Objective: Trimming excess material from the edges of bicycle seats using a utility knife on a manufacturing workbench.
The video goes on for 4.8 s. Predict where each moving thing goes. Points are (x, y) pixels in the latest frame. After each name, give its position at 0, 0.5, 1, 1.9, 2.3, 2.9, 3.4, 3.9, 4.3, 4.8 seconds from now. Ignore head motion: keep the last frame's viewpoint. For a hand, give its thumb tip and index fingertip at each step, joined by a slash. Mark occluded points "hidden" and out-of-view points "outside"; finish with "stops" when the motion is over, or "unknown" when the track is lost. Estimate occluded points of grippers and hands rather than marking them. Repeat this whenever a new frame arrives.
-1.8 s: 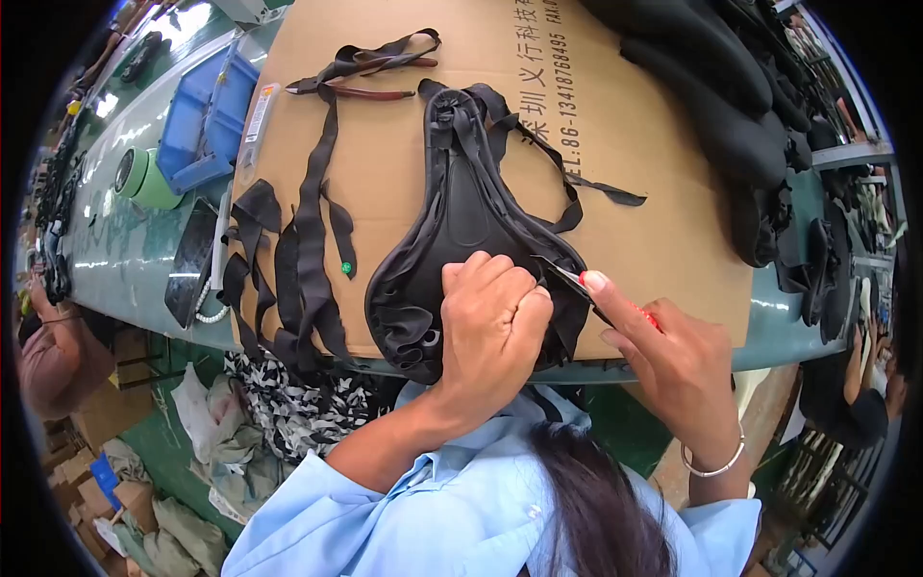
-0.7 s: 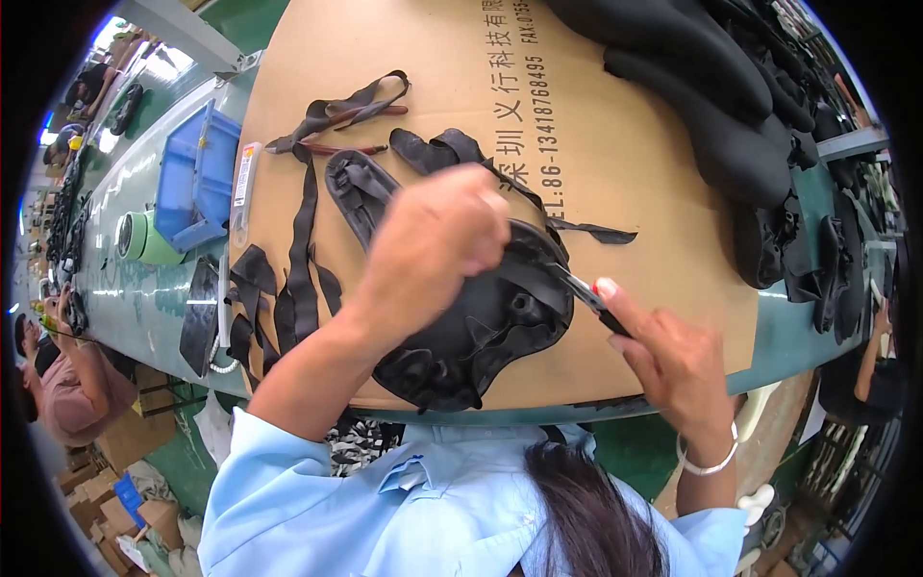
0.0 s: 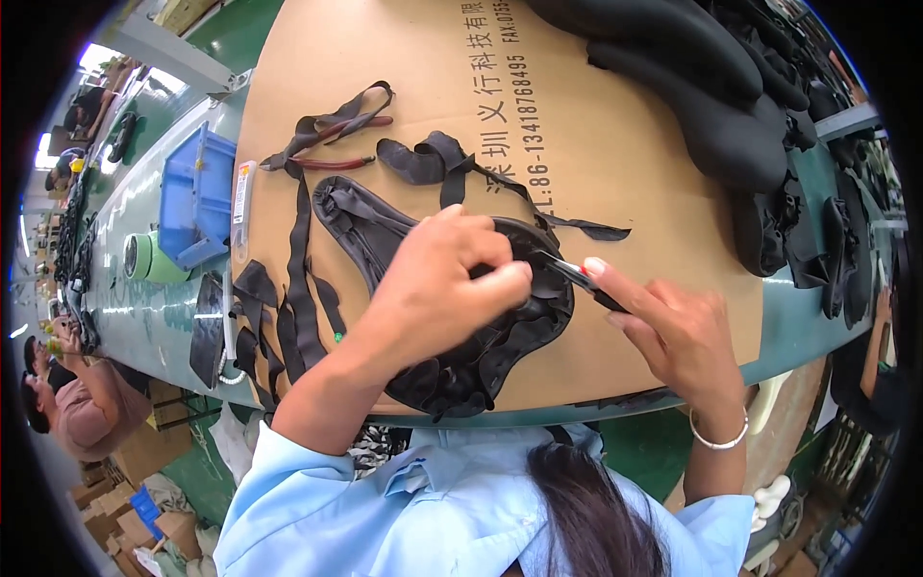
red utility knife: (598, 291) (586, 378) (575, 341) (576, 361) (589, 324) (648, 407) (796, 301) (677, 332) (668, 332) (665, 321)
black bicycle seat: (447, 303) (473, 313) (452, 291) (445, 227) (484, 387) (507, 394) (323, 63) outside stops
black bicycle seat: hidden hidden hidden hidden hidden hidden outside outside outside (506, 329)
black trimmed cover strip: (519, 257) (398, 233) (525, 229) (470, 162) (420, 239) (379, 155) (374, 220) stops
left hand: (520, 279)/(490, 288) (310, 199)/(332, 256) (558, 178)/(538, 201) (442, 118)/(459, 117) (422, 203)/(448, 282) (401, 165)/(371, 138) (272, 73)/(308, 68) outside outside (521, 203)/(549, 180)
right hand: (622, 321)/(593, 265) (577, 405)/(608, 345) (575, 366)/(585, 302) (574, 379)/(593, 318) (620, 347)/(576, 293) (610, 429)/(672, 373) (774, 296)/(794, 261) (652, 334)/(675, 309) (640, 336)/(659, 309) (634, 345)/(654, 309)

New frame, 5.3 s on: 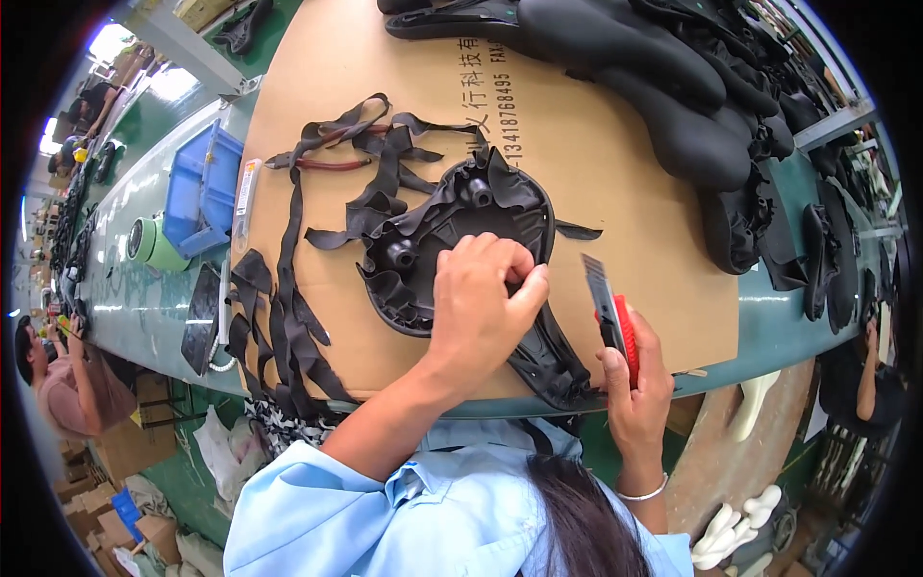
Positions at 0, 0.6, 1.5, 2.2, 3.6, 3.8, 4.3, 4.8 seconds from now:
red utility knife: (613, 325) (598, 324) (641, 426) (574, 396) (586, 318) (570, 222) (606, 333) (595, 377)
black bicycle seat: (469, 267) (465, 260) (481, 279) (473, 278) (470, 315) (466, 321) (446, 308) (461, 328)
left hand: (543, 279)/(520, 283) (521, 298)/(498, 301) (517, 467)/(530, 441) (487, 321)/(488, 314) (474, 171)/(485, 147) (400, 295)/(379, 271) (530, 314)/(509, 335) (473, 268)/(474, 300)
right hand: (607, 348)/(627, 309) (599, 347)/(602, 288) (625, 445)/(663, 403) (603, 425)/(562, 383) (556, 339)/(565, 310) (565, 254)/(574, 221) (621, 349)/(608, 297) (591, 399)/(609, 346)

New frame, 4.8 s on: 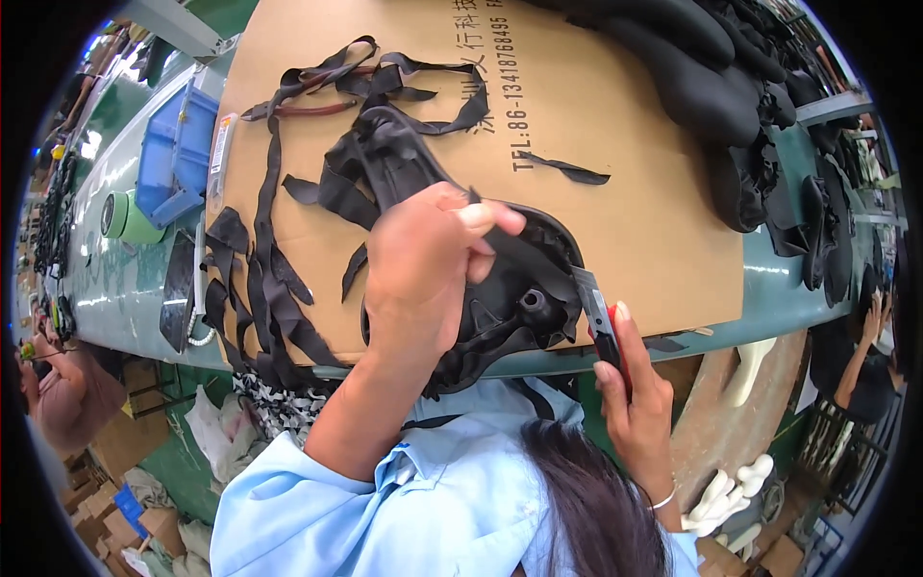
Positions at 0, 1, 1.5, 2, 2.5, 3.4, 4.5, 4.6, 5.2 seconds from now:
red utility knife: (604, 335) (576, 308) (562, 331) (598, 252) (584, 308) (604, 286) (714, 215) (690, 224) (645, 286)
black bicycle seat: (469, 267) (437, 249) (429, 215) (428, 321) (428, 322) (407, 290) outside outside outside
black trimmed cover strip: (505, 245) (524, 189) (458, 104) (427, 195) (486, 200) (344, 241) (323, 266) stops
left hand: (474, 209)/(476, 245) (548, 201)/(538, 163) (463, 74)/(438, 82) (402, 153)/(451, 191) (502, 176)/(458, 153) (360, 143)/(385, 207) outside outside outside
right hand: (600, 359)/(619, 301) (584, 332)/(583, 270) (559, 360)/(574, 297) (614, 274)/(576, 220) (606, 347)/(595, 269) (601, 304)/(619, 224) (676, 216)/(684, 201) (659, 229)/(667, 214) (612, 286)/(625, 268)

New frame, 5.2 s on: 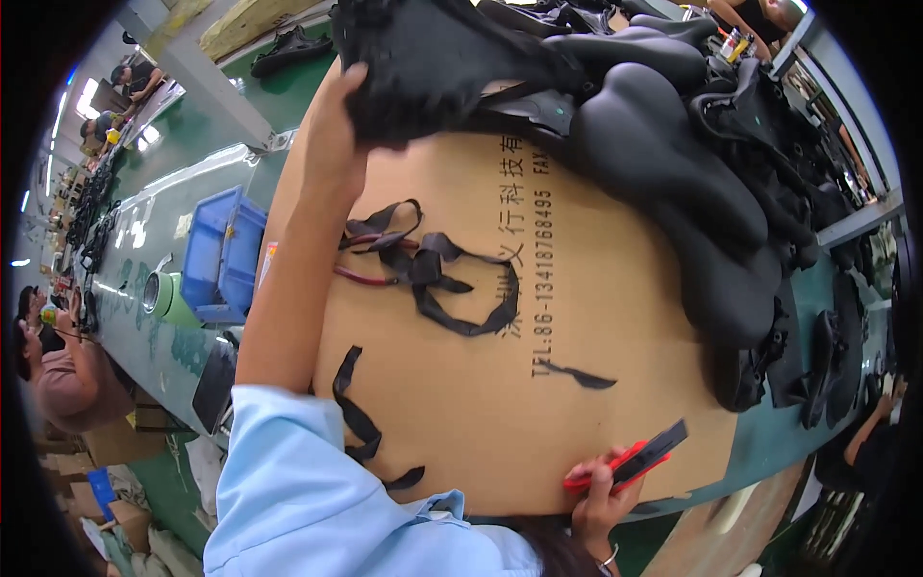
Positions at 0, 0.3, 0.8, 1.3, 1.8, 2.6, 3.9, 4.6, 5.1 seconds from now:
red utility knife: (632, 463) (655, 448) (564, 431) (580, 439) (591, 475) (600, 483) (569, 521) (581, 529) (555, 567)
black bicycle seat: (433, 65) (422, 287) (494, 399) (493, 407) (502, 407) (502, 415) (525, 411) (522, 419) (522, 443)
left hand: (360, 75)/(385, 71) (344, 282)/(370, 279) (530, 421)/(522, 411) (556, 441)/(543, 433) (545, 448)/(534, 445) (532, 463)/(519, 461) (518, 474)/(517, 464) (561, 464)/(556, 451) (593, 408)/(598, 376)
right hand: (602, 464)/(620, 443) (646, 452)/(666, 428) (565, 461)/(592, 442) (558, 469)/(586, 442) (585, 501)/(597, 462) (586, 500)/(591, 460) (578, 536)/(604, 497) (585, 542)/(607, 493) outside/(574, 526)

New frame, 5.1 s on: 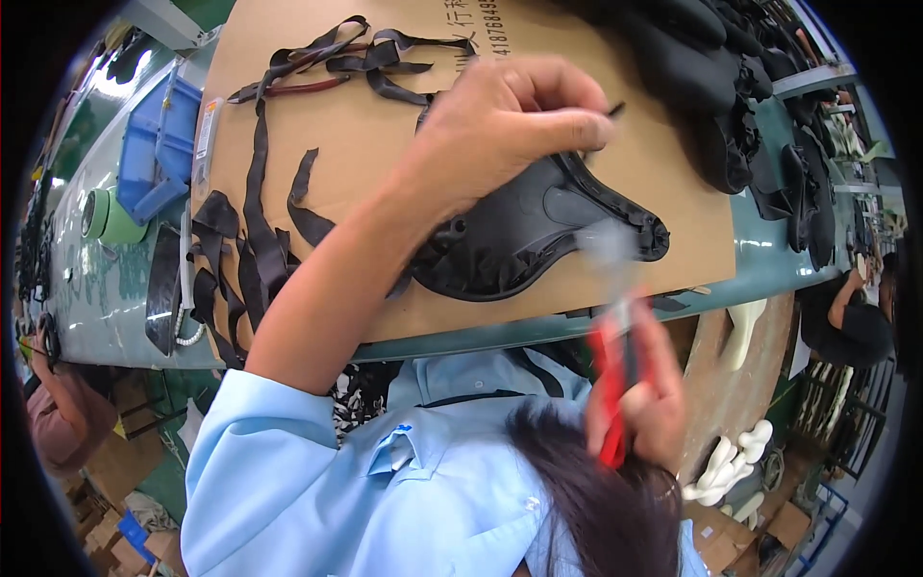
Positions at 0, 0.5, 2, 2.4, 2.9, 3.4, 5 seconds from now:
red utility knife: (616, 361) (558, 122) (606, 291) (584, 211) (605, 171) (583, 230) (621, 241)
black bicycle seat: (519, 224) (481, 221) (467, 200) (458, 141) (485, 104) (529, 92) (525, 174)
black trimmed cover strip: hidden hidden (521, 241) (541, 131) (570, 96) outside (578, 118)
left hand: (596, 117)/(588, 98) (427, 203)/(404, 218) (494, 188)/(491, 213) (550, 105)/(536, 115) (596, 61)/(559, 80) unknown
right hand: (633, 391)/(616, 303) (547, 159)/(548, 129) (618, 323)/(617, 261) (590, 242)/(589, 176) (607, 194)/(598, 134) (592, 249)/(594, 196) (642, 278)/(615, 210)

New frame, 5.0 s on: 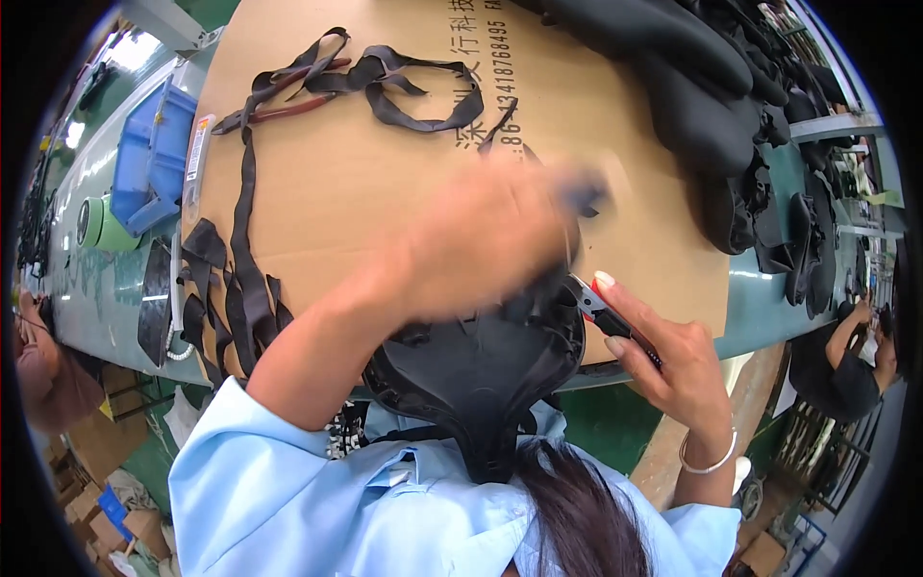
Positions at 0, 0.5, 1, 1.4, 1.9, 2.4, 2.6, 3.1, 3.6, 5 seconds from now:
red utility knife: (606, 314) (600, 295) (600, 380) (586, 366) (618, 309) (673, 230) (564, 217) (419, 316) (399, 325) (324, 304)
black bicycle seat: (476, 361) (464, 319) (467, 373) (410, 404) (437, 358) outside hidden hidden hidden hidden
black trimmed cover strip: (577, 195) (562, 430) (356, 162) (486, 248) (348, 186) stops
left hand: (577, 246)/(552, 237) (566, 423)/(535, 395) (490, 218)/(473, 147) (490, 279)/(487, 276) (307, 231)/(284, 156) outside/(256, 5) (313, 39)/(335, 51) (392, 274)/(441, 265) (327, 286)/(420, 276) (208, 317)/(327, 259)
right hand: (622, 351)/(604, 284) (620, 327)/(584, 268) (609, 418)/(612, 352) (599, 406)/(600, 339) (564, 349)/(620, 291) (705, 233)/(683, 200) (601, 205)/(575, 188) (436, 261)/(397, 271) (401, 289)/(388, 266) (361, 303)/(365, 305)

